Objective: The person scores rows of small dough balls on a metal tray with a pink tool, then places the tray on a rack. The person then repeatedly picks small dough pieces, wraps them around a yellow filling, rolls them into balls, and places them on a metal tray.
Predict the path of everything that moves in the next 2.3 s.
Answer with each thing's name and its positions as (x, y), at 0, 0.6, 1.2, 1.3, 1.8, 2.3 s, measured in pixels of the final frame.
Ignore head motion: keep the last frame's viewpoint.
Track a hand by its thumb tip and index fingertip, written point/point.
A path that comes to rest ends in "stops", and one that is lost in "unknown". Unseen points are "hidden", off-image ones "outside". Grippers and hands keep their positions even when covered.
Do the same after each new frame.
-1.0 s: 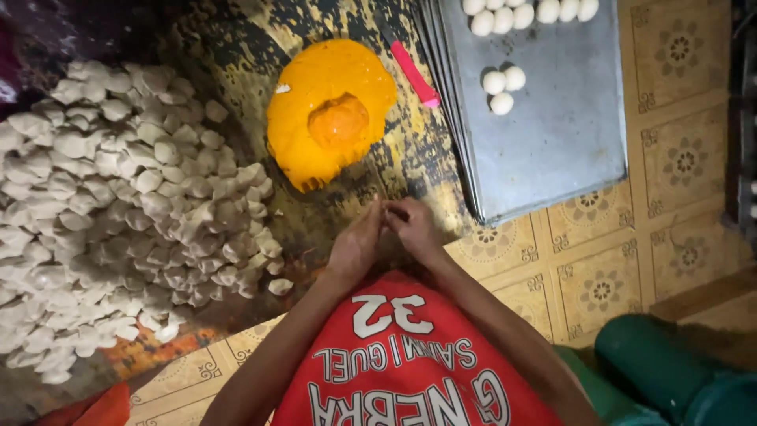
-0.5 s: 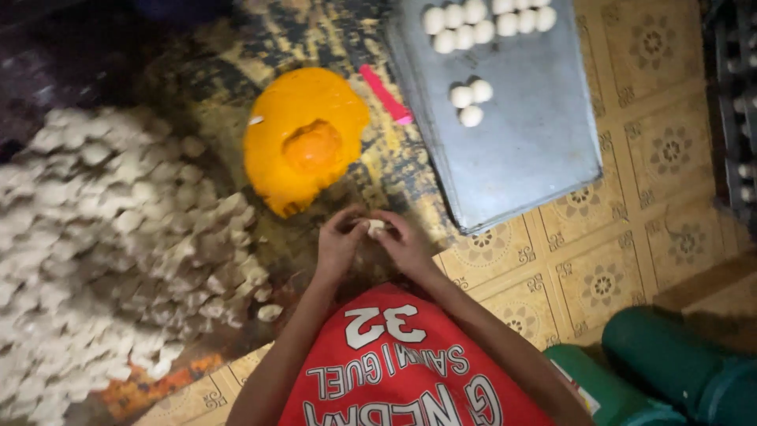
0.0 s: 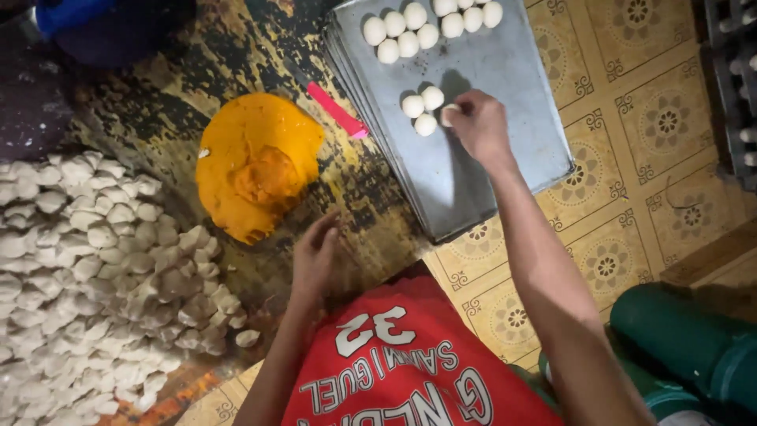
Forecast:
round white dough ball: (450, 115) (416, 135) stops
small white dough piece: hidden hidden (259, 277) (261, 276) (179, 267) hidden
pinch of yellow filling: hidden hidden hidden hidden (285, 270) (260, 275)
left hand: (336, 234)/(336, 216) (148, 294)/(125, 290) (258, 283)/(254, 271) (268, 281)/(255, 268) (196, 281)/(192, 273) (264, 286)/(259, 266)
right hand: (451, 112)/(457, 103) (346, 227)/(341, 219) (284, 200)/(288, 197) (288, 212)/(294, 212) (290, 271)/(291, 265) (256, 288)/(266, 266)

